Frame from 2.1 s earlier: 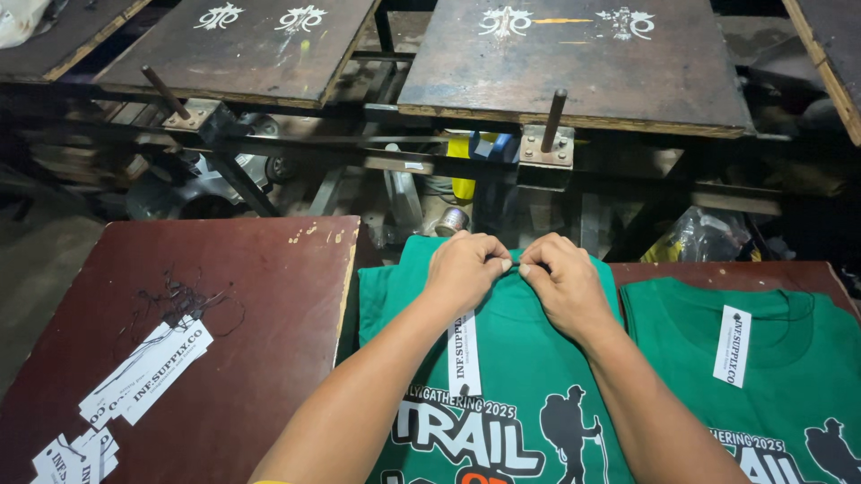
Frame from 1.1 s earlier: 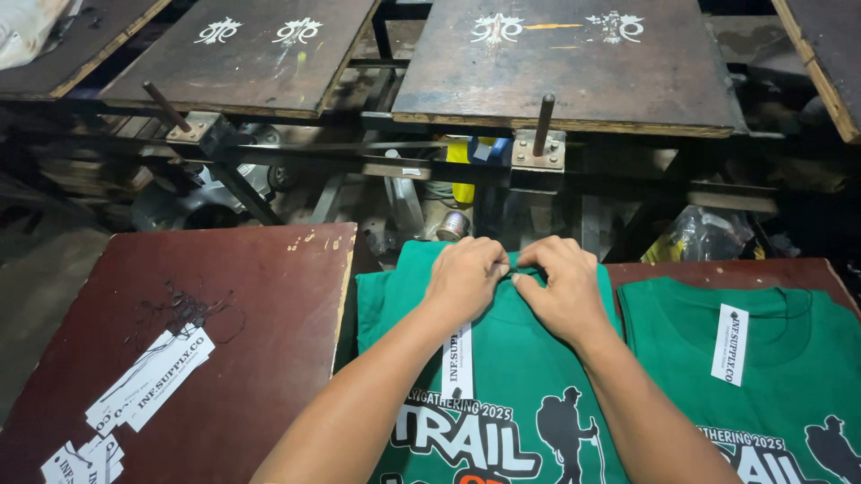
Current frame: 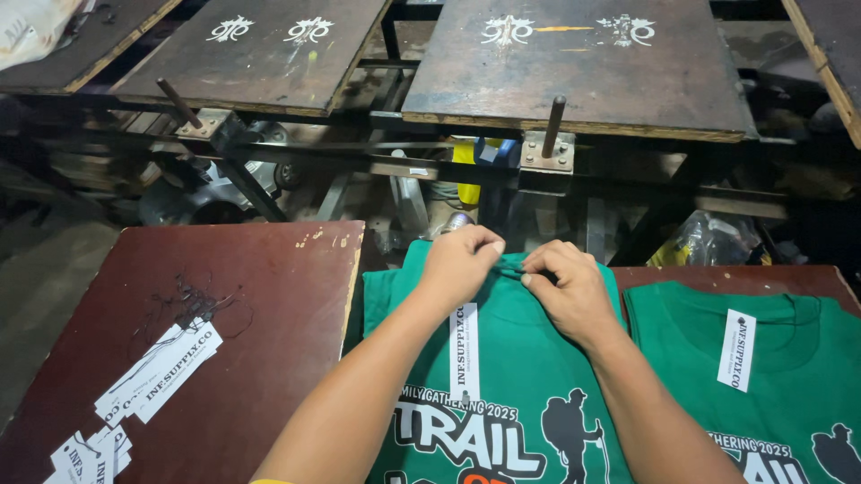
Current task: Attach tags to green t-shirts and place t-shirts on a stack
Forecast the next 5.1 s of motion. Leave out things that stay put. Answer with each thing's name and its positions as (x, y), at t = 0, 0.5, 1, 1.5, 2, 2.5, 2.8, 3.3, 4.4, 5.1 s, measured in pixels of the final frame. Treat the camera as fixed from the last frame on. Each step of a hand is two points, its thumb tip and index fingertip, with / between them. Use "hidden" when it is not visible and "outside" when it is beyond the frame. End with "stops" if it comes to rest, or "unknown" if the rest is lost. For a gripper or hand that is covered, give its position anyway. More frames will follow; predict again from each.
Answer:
left hand: (498, 246)/(502, 245) (501, 257)/(498, 266) (502, 262)/(499, 269) (505, 266)/(503, 270) (505, 264)/(503, 268) (506, 265)/(504, 269) (504, 263)/(501, 269) (505, 264)/(503, 269) (499, 264)/(499, 265) (507, 266)/(504, 271)

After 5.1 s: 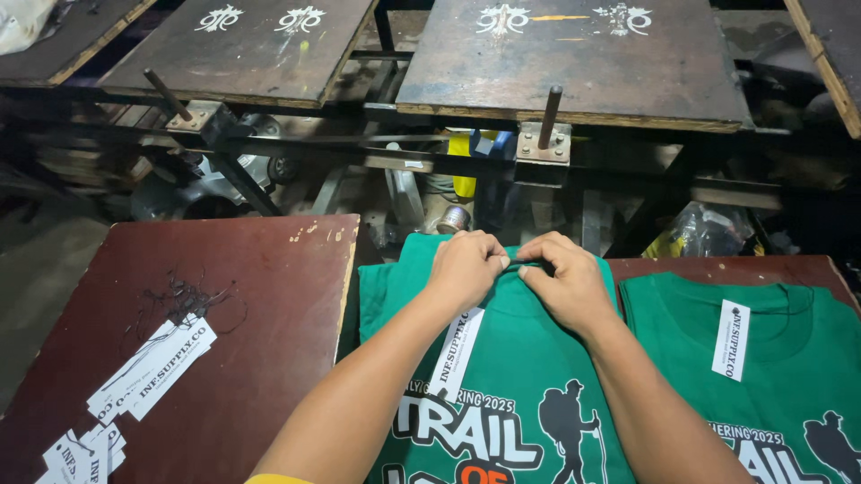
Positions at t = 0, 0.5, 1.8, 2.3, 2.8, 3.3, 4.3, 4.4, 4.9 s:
green printed t-shirt: (514, 383) (514, 383) (493, 382) (498, 381) (499, 378) (498, 379) (496, 378) (496, 378) (495, 392)
white hang tag with string: (456, 351) (459, 352) (511, 294) (493, 302) stops
left hand: (503, 259)/(501, 265) (507, 255)/(507, 257) (517, 299)/(503, 263) (498, 243)/(498, 239) (482, 233)/(462, 221) (553, 237)/(520, 195) outside/(625, 468) outside/(624, 472) outside/(610, 425)
right hand: (520, 271)/(520, 265) (528, 258)/(526, 258) (684, 290)/(676, 290) (578, 257)/(567, 228) (536, 249)/(548, 242) (569, 291)/(566, 253) (663, 370)/(635, 335) (673, 380)/(641, 344) (716, 378)/(660, 308)

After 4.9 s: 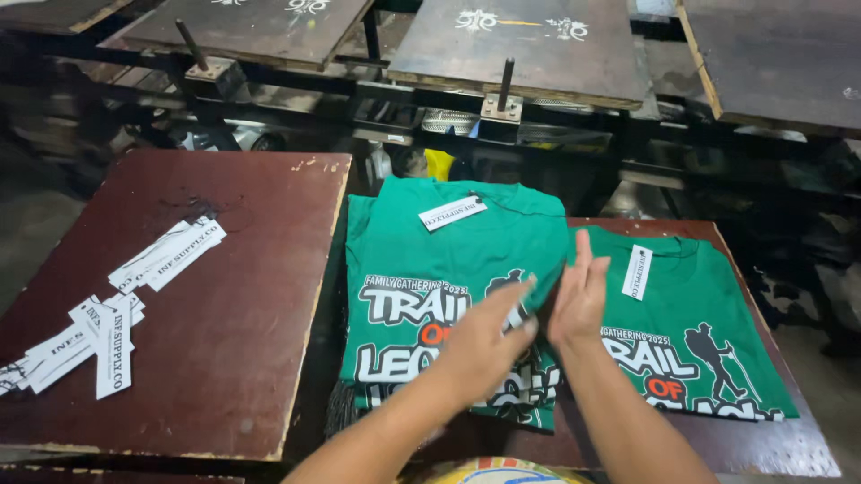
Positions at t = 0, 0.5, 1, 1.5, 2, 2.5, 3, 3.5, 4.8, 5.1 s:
green printed t-shirt: (455, 286) (461, 287) (465, 288) (530, 272) (674, 324) (670, 327) (671, 325) (661, 329) (534, 239) (534, 239)
white hang tag with string: (452, 212) (452, 213) (454, 209) (518, 194) (657, 261) (647, 262) (645, 257) (645, 257) hidden hidden
bunch of white tags with black strings: (168, 254) (168, 254) (168, 254) (168, 254) (168, 254) (168, 254) (168, 254) (168, 254) (186, 242) (240, 223)
left hand: (532, 325)/(533, 281) (517, 396)/(541, 327) (428, 385)/(454, 330) (454, 356)/(484, 310) (648, 401)/(662, 364) (590, 243)/(557, 224) (568, 233)/(565, 232) (663, 314)/(618, 267) (217, 254)/(183, 245) (253, 230)/(249, 224)
right hand: (609, 261)/(581, 232) (543, 228)/(559, 203) (540, 232)/(563, 203) (603, 219)/(630, 180) (731, 279)/(737, 254) (724, 283)/(734, 250) (736, 289)/(734, 262) (668, 275)/(679, 253) (284, 244)/(267, 224) (292, 226)/(282, 207)

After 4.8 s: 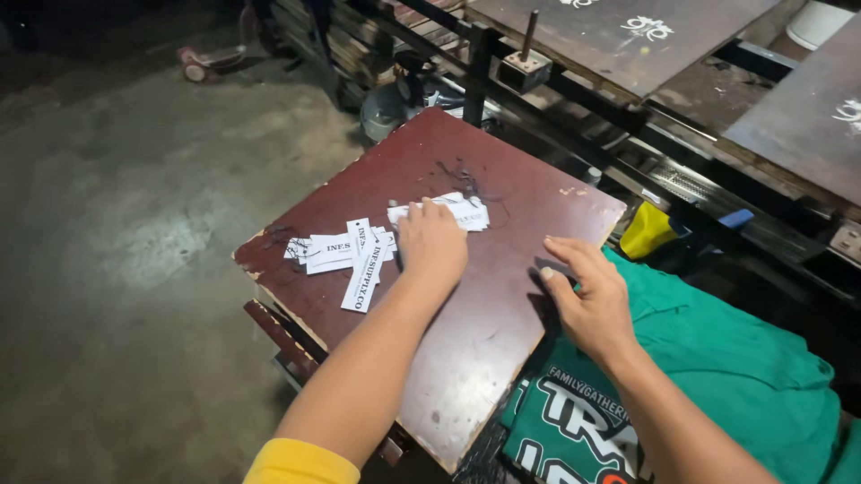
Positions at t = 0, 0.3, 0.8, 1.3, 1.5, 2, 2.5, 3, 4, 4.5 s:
white hang tag with string: hidden hidden hidden hidden hidden hidden hidden (517, 239) (509, 242) (540, 195)
white hang tag: hidden hidden (519, 240) (522, 241) (526, 236) (552, 214) (541, 190) (512, 188) (480, 189) (481, 210)
white hang tag: (365, 273) (365, 273) (375, 267) (342, 263) (352, 261) stops
bunch of white tags with black strings: (449, 212) (508, 227) (512, 241) stops
left hand: (459, 231)/(439, 209) (507, 231)/(504, 223) (448, 260)/(437, 239) (415, 229)/(414, 233) (493, 230)/(499, 216) (541, 218)/(541, 214) (529, 196)/(535, 194) (486, 198)/(507, 182) (456, 196)/(475, 179) (468, 215)/(474, 197)
right hand: (545, 271)/(543, 245) (557, 255)/(558, 233) (552, 246)/(557, 234) (546, 250)/(558, 232) (552, 245)/(560, 239) (558, 232)/(556, 213) (571, 208)/(567, 191) (555, 236)/(548, 216) (537, 243)/(544, 240) (556, 202)/(561, 210)

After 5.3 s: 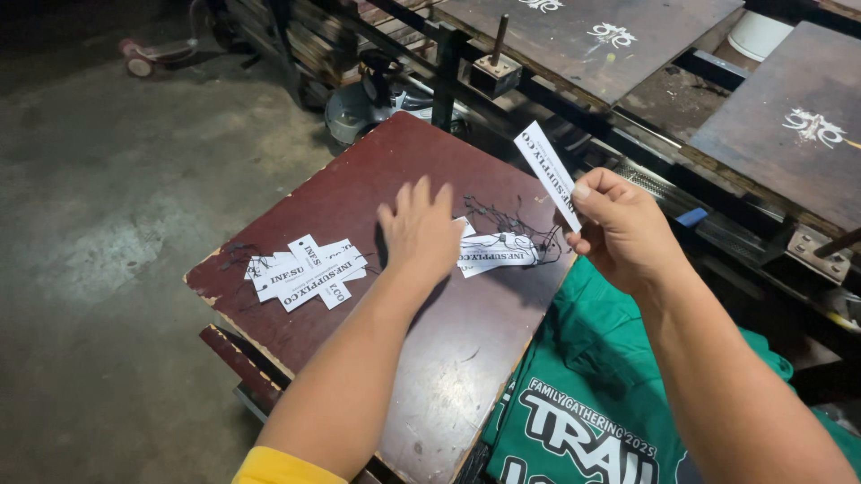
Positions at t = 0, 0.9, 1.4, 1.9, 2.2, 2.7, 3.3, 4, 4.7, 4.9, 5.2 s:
green printed t-shirt: (630, 397) (630, 397) (630, 397) (630, 397) (630, 397) (630, 397) (630, 397) (652, 437) (658, 428) (666, 432) (658, 432)
white hang tag with string: (550, 175) (702, 364) (627, 407) (636, 408) (637, 407) (650, 406) (659, 405) (670, 398) stops
left hand: (457, 223)/(445, 187) (663, 363)/(668, 366) (643, 354)/(657, 352) (650, 353)/(672, 347) (659, 346)/(669, 336) (651, 343)/(661, 331) (659, 344)/(675, 329) (615, 358)/(621, 350) (623, 254)/(629, 252) (640, 259)/(642, 260) (650, 358)/(638, 337)
right hand: (570, 190)/(572, 197) (718, 382)/(716, 377) (714, 409)/(715, 381) (667, 374)/(669, 355) (687, 378)/(684, 359) (706, 382)/(704, 366) (687, 370)/(683, 354) (717, 391)/(716, 367) (715, 310)/(717, 306) (741, 321)/(743, 310) (697, 339)/(687, 317)

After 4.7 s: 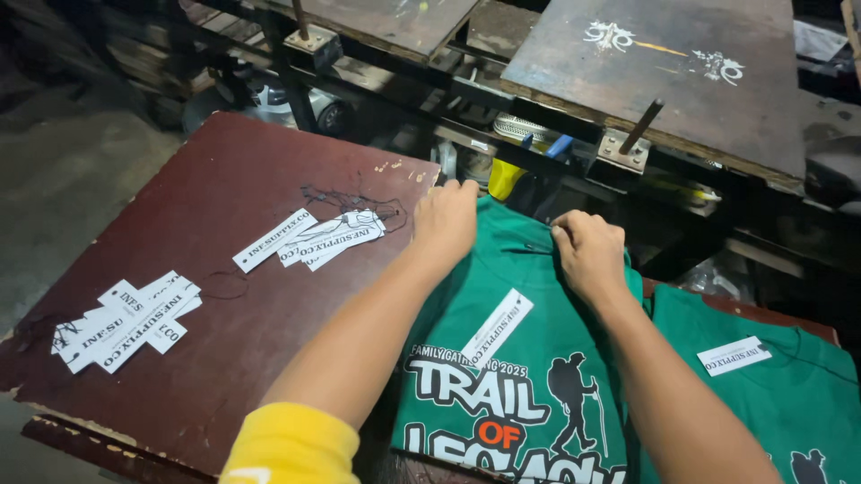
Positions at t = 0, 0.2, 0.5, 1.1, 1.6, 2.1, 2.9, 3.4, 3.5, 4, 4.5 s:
green printed t-shirt: (522, 352) (520, 356) (519, 356) (517, 362) (517, 362) (517, 362) (517, 362) (514, 364) (510, 366) (514, 364) (516, 359)
left hand: (459, 203)/(466, 199) (471, 204)/(473, 204) (505, 292)/(492, 276) (528, 258)/(535, 263) (519, 286)/(524, 278) (530, 305)/(527, 295) (472, 265)/(464, 268) (460, 248)/(462, 256) (463, 248)/(467, 257) (521, 261)/(505, 295) (515, 265)/(521, 268)
right hand: (556, 229)/(556, 225) (570, 233)/(568, 224) (538, 261)/(527, 244) (532, 278)/(546, 263) (550, 273)/(565, 266) (550, 270)/(560, 263) (554, 302)/(551, 288) (505, 316)/(516, 320) (506, 314)/(516, 314) (531, 267)/(526, 281) (520, 269)/(520, 280)

